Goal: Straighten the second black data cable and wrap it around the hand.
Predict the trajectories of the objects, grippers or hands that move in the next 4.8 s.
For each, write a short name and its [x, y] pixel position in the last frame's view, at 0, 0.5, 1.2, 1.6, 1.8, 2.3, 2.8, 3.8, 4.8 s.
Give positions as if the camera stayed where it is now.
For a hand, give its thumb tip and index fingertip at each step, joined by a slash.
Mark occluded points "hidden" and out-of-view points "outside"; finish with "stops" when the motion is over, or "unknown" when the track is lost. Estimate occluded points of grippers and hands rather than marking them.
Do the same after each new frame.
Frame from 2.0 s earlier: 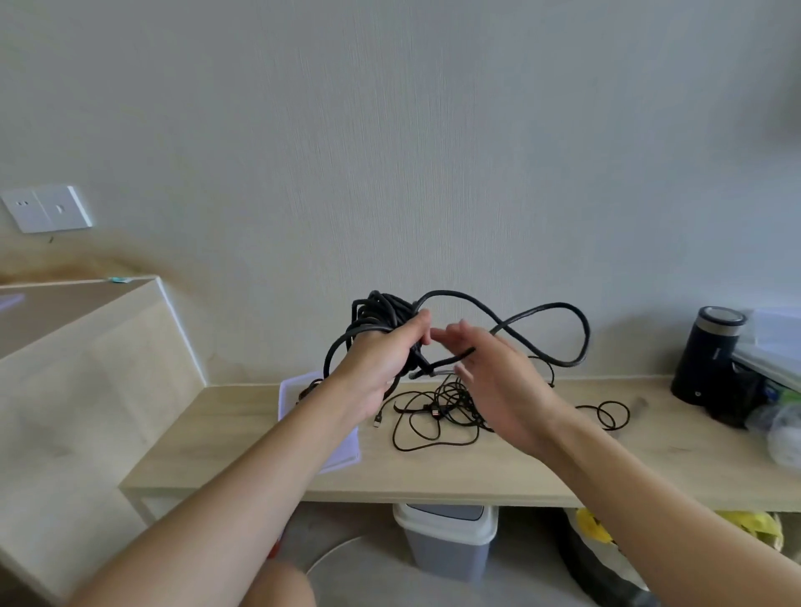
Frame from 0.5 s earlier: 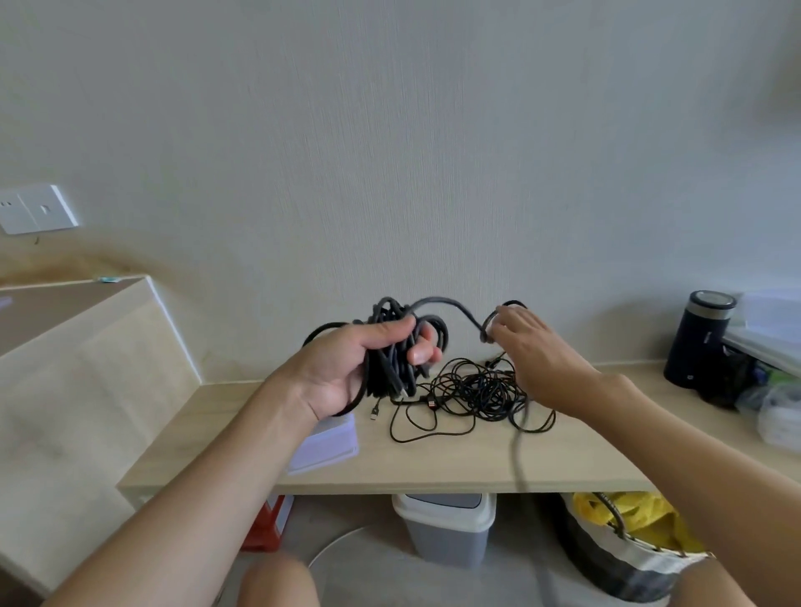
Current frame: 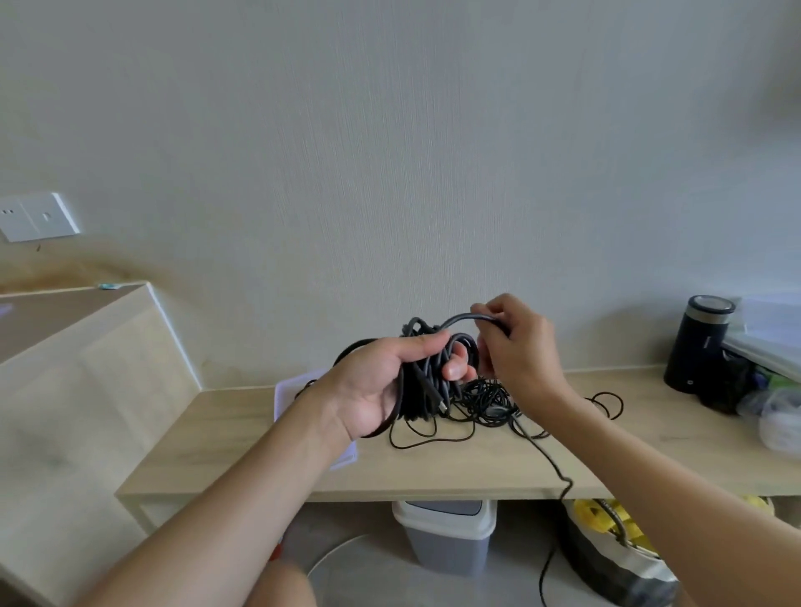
thick black data cable with angled plug: [425, 369] [465, 356] [389, 349] [446, 418] [448, 370] [387, 353] [456, 419] [419, 320] [452, 422]
left hand: [452, 335]/[462, 357] [460, 367]/[493, 322] [404, 406]/[406, 403] [435, 463]/[439, 459] [433, 388]/[484, 355] [401, 406]/[401, 404] [435, 470]/[446, 458] [407, 332]/[438, 297] [454, 423]/[493, 415]
right hand: [476, 316]/[477, 333] [443, 379]/[429, 382] [437, 383]/[446, 392] [448, 328]/[463, 347] [452, 366]/[452, 373] [424, 385]/[438, 396] [468, 339]/[463, 355] [440, 344]/[410, 396] [442, 381]/[447, 332]

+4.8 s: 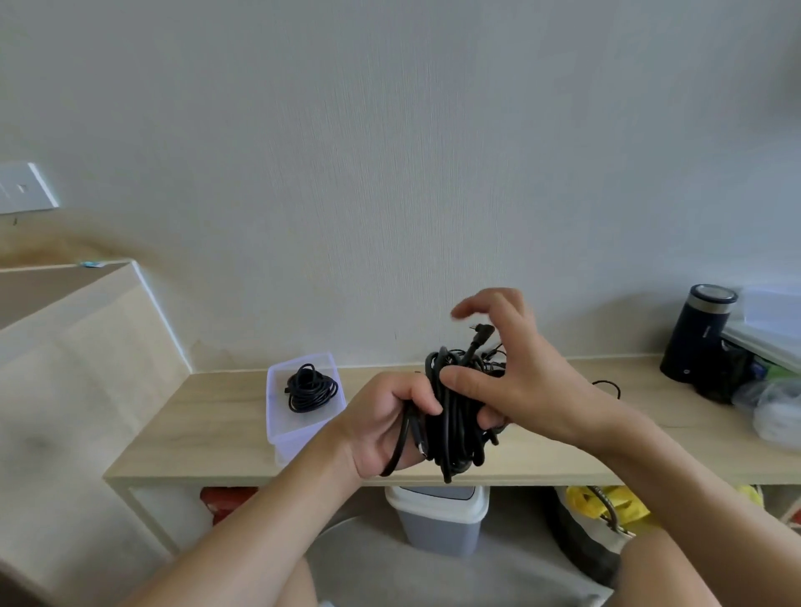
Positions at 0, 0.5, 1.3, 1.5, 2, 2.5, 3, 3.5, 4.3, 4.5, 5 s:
thick black data cable with angled plug: [453, 413] [449, 419] [440, 379] [440, 379] [419, 386] [435, 398] [431, 404] [422, 387] [414, 386] [406, 385] [408, 375]
left hand: [456, 415]/[496, 406] [486, 401]/[498, 408] [443, 344]/[461, 348] [441, 347]/[458, 353] [424, 374]/[442, 378] [437, 380]/[439, 390] [431, 393]/[434, 390] [431, 385]/[429, 377] [413, 367]/[403, 361] [398, 360]/[392, 355] [396, 359]/[394, 347]
right hand: [443, 369]/[449, 318] [510, 353]/[452, 395] [470, 338]/[402, 366] [467, 339]/[417, 362] [434, 359]/[436, 379] [438, 380]/[431, 372] [428, 385]/[425, 378] [417, 376]/[412, 373] [458, 351]/[440, 355] [460, 360]/[464, 353] [477, 384]/[484, 373]

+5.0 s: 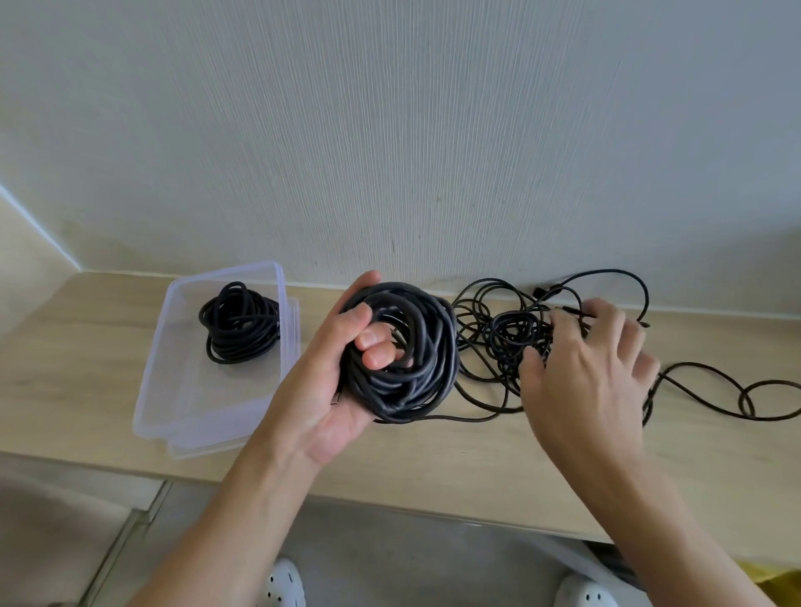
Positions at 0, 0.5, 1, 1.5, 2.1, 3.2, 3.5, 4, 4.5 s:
thick black data cable with angled plug: [403, 355] [406, 372] [379, 350] [416, 355] [428, 353] [420, 377] [414, 369] [418, 383] [431, 407]
left hand: [376, 322]/[379, 283] [383, 329]/[414, 295] [348, 307]/[381, 281] [387, 315]/[406, 290] [394, 313]/[423, 316] [429, 336]/[422, 307] [414, 324]/[403, 299] [427, 341]/[415, 314] [431, 360]/[438, 343]
right hand: [537, 362]/[553, 341] [471, 361]/[473, 386] [491, 389]/[513, 421] [499, 325]/[486, 344] [470, 349]/[438, 351] [435, 345]/[423, 339] [581, 263]/[567, 285] [542, 254]/[499, 308] [584, 269]/[639, 267]

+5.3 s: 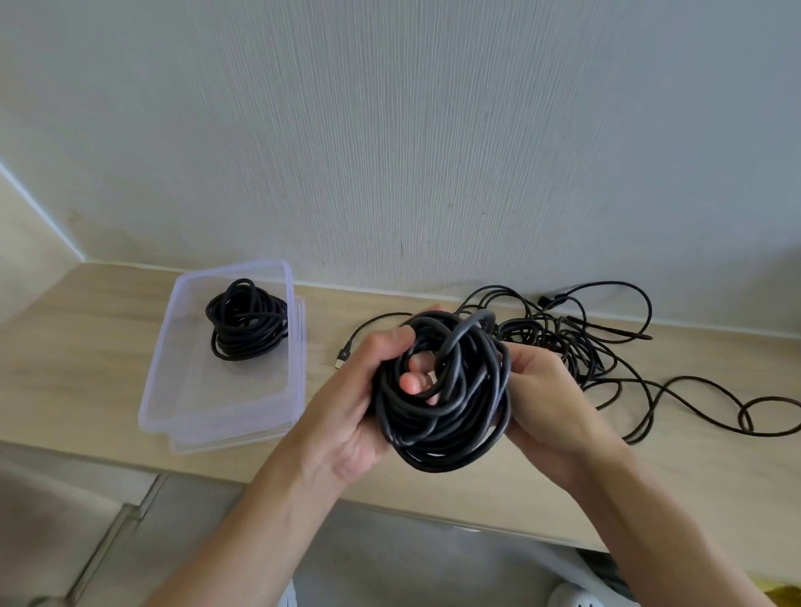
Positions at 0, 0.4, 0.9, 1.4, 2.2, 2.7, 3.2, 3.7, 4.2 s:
thick black data cable with angled plug: [444, 392] [452, 391] [445, 394] [449, 387] [446, 394] [431, 387] [409, 361] [422, 359] [427, 367]
left hand: [425, 336]/[458, 316] [442, 352]/[450, 316] [430, 351]/[441, 329] [440, 365]/[437, 324] [435, 377]/[432, 342] [424, 372]/[414, 336] [422, 373]/[396, 328] [436, 372]/[418, 330] [441, 400]/[428, 333]
right hand: [462, 366]/[450, 381] [464, 368]/[447, 361] [452, 370]/[418, 367] [503, 327]/[436, 344] [478, 338]/[419, 356] [472, 328]/[468, 338] [423, 389]/[414, 393] [436, 399]/[437, 427] [443, 400]/[448, 431]

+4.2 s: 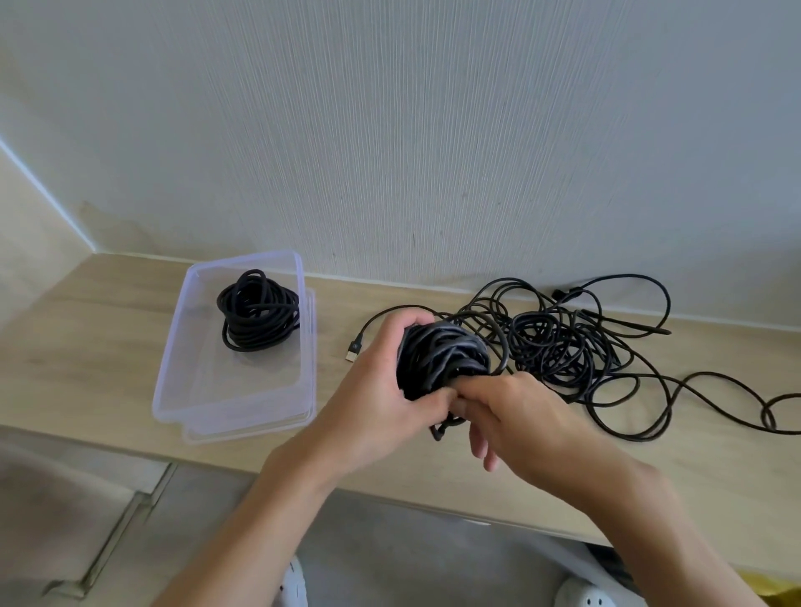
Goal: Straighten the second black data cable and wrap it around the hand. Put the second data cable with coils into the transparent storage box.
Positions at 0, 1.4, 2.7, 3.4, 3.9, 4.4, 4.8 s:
thick black data cable with angled plug: [442, 359] [426, 345] [326, 318] [263, 347] [277, 353] [279, 357] [279, 346]
left hand: [456, 393]/[444, 324] [446, 376]/[420, 319] [320, 341]/[303, 273] [221, 330]/[230, 302] [246, 355]/[248, 332] [260, 382]/[250, 354] [276, 365]/[268, 332]
right hand: [458, 393]/[463, 424] [451, 359]/[453, 374] [325, 272]/[366, 215] [217, 319]/[251, 322] [236, 344]/[273, 338] [253, 351]/[281, 341] [284, 345]/[276, 321]

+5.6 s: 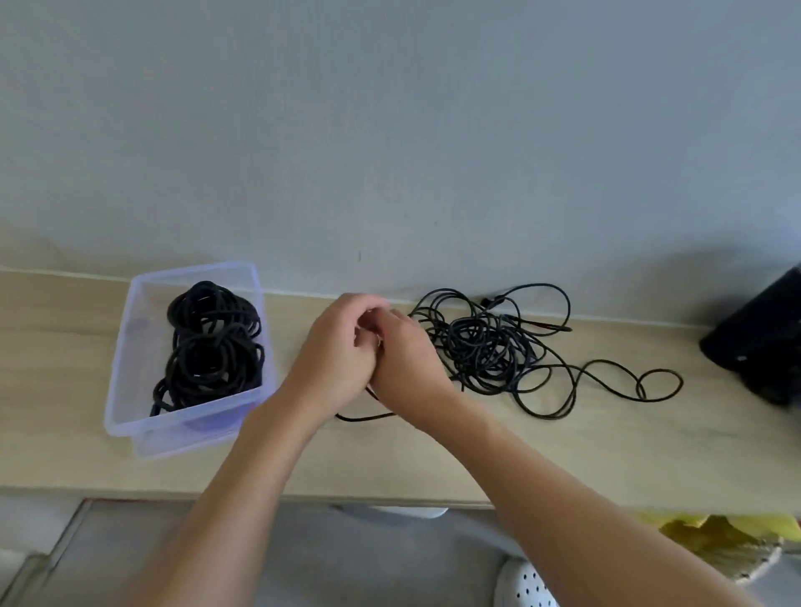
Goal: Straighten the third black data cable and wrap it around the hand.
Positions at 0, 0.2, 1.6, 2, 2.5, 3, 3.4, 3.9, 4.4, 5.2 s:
thin black data cable: [484, 348] [484, 348] [484, 348] [521, 347] [563, 293] [676, 310] [775, 375] [562, 456] [580, 377] [631, 415]
left hand: [358, 333]/[391, 303] [475, 349]/[504, 330] [475, 349]/[495, 333] [502, 339]/[528, 327] [538, 195]/[539, 217] outside unknown
right hand: [369, 352]/[351, 330] [489, 369]/[461, 356] [561, 326]/[552, 336] [565, 328]/[553, 329] [598, 193]/[579, 204] [720, 96]/[712, 31] unknown

